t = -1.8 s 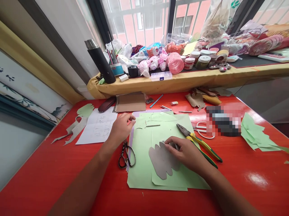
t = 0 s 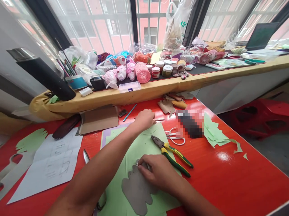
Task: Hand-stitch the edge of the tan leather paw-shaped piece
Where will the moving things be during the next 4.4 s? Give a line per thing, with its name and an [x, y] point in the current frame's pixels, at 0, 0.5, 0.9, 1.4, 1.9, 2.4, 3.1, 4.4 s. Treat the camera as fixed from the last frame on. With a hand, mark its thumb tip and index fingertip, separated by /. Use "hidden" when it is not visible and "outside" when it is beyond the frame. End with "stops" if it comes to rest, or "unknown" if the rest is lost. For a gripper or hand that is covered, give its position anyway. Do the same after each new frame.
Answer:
tan paw-shaped leather piece: [138, 190] [139, 190] [139, 187] [137, 192] [139, 187] [139, 186] [138, 183] [136, 178]
thin metal punch rod: [159, 120] [151, 118] [129, 148] [133, 173] [134, 165] [133, 165] [135, 160] [131, 166]
left hand: [154, 121]/[153, 120] [148, 121]/[147, 124] [124, 153]/[124, 156] [128, 170]/[128, 174] [128, 172]/[126, 169] [128, 174]/[131, 172] [131, 175]/[131, 157] [127, 166]/[129, 170]
right hand: [140, 166]/[138, 166] [140, 167]/[138, 167] [140, 165]/[139, 159] [136, 172]/[135, 166] [137, 165]/[138, 168] [136, 165]/[138, 168] [139, 161]/[141, 162] [137, 167]/[139, 170]

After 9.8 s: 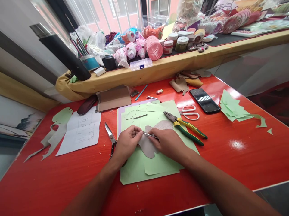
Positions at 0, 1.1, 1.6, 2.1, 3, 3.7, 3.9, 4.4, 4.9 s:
thin metal punch rod: [149, 135] [149, 132] [149, 133] [151, 134] [149, 132] [145, 133] stops
left hand: [144, 131]/[143, 133] [141, 129]/[139, 131] [143, 132]/[142, 135] [144, 132]/[143, 134] [145, 131]/[145, 134] [140, 132]/[144, 132] [142, 134]/[146, 135] [138, 129]/[142, 132] [142, 133]/[142, 135]

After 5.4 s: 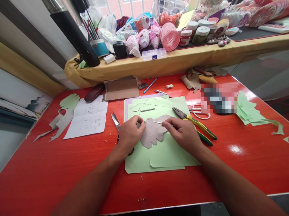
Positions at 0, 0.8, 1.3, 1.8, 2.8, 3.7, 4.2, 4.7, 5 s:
tan paw-shaped leather piece: [154, 132] [154, 132] [155, 129] [155, 129] [158, 127] [158, 127] [158, 127] [158, 127] [156, 131]
thin metal punch rod: [159, 123] [160, 119] [168, 93] [172, 91] stops
left hand: [144, 122]/[144, 124] [146, 122]/[147, 124] [144, 122]/[146, 125] [144, 122]/[145, 125] [149, 117]/[151, 115] [167, 108]/[166, 111] [249, 133]/[264, 132] [161, 117]/[168, 111] [150, 122]/[151, 118]
right hand: [163, 122]/[163, 128] [165, 120]/[164, 125] [170, 95]/[170, 99] [174, 88]/[173, 90] [168, 125]/[165, 128] [176, 126]/[171, 128] unknown

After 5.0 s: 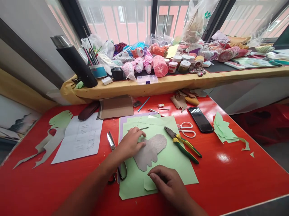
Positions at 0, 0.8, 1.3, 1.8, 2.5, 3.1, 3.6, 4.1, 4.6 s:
tan paw-shaped leather piece: [150, 151] [145, 151] [145, 146] [148, 164] [146, 173] [148, 167] [148, 161] stops
left hand: [144, 143]/[145, 138] [144, 142]/[142, 142] [143, 140]/[141, 142] [146, 159]/[145, 153] [145, 163]/[141, 166] [147, 152]/[148, 153] [147, 144]/[148, 145] [150, 142]/[150, 144] [151, 142]/[151, 144]
right hand: [151, 173]/[150, 180] [153, 157]/[151, 156] [150, 164]/[146, 150] [151, 155]/[151, 163] [152, 159]/[155, 168] [156, 152]/[158, 159] [156, 147]/[159, 153] stops

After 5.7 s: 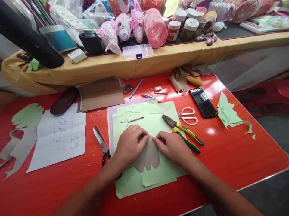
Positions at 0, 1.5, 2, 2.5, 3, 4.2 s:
left hand: [147, 135]/[147, 138] [146, 135]/[146, 138] [148, 137]/[146, 139] [147, 138]/[146, 140] [148, 141]/[150, 137] [147, 137]/[148, 138]
right hand: [154, 138]/[158, 145] [152, 137]/[153, 139] [152, 137]/[153, 139] [154, 138]/[156, 142] stops

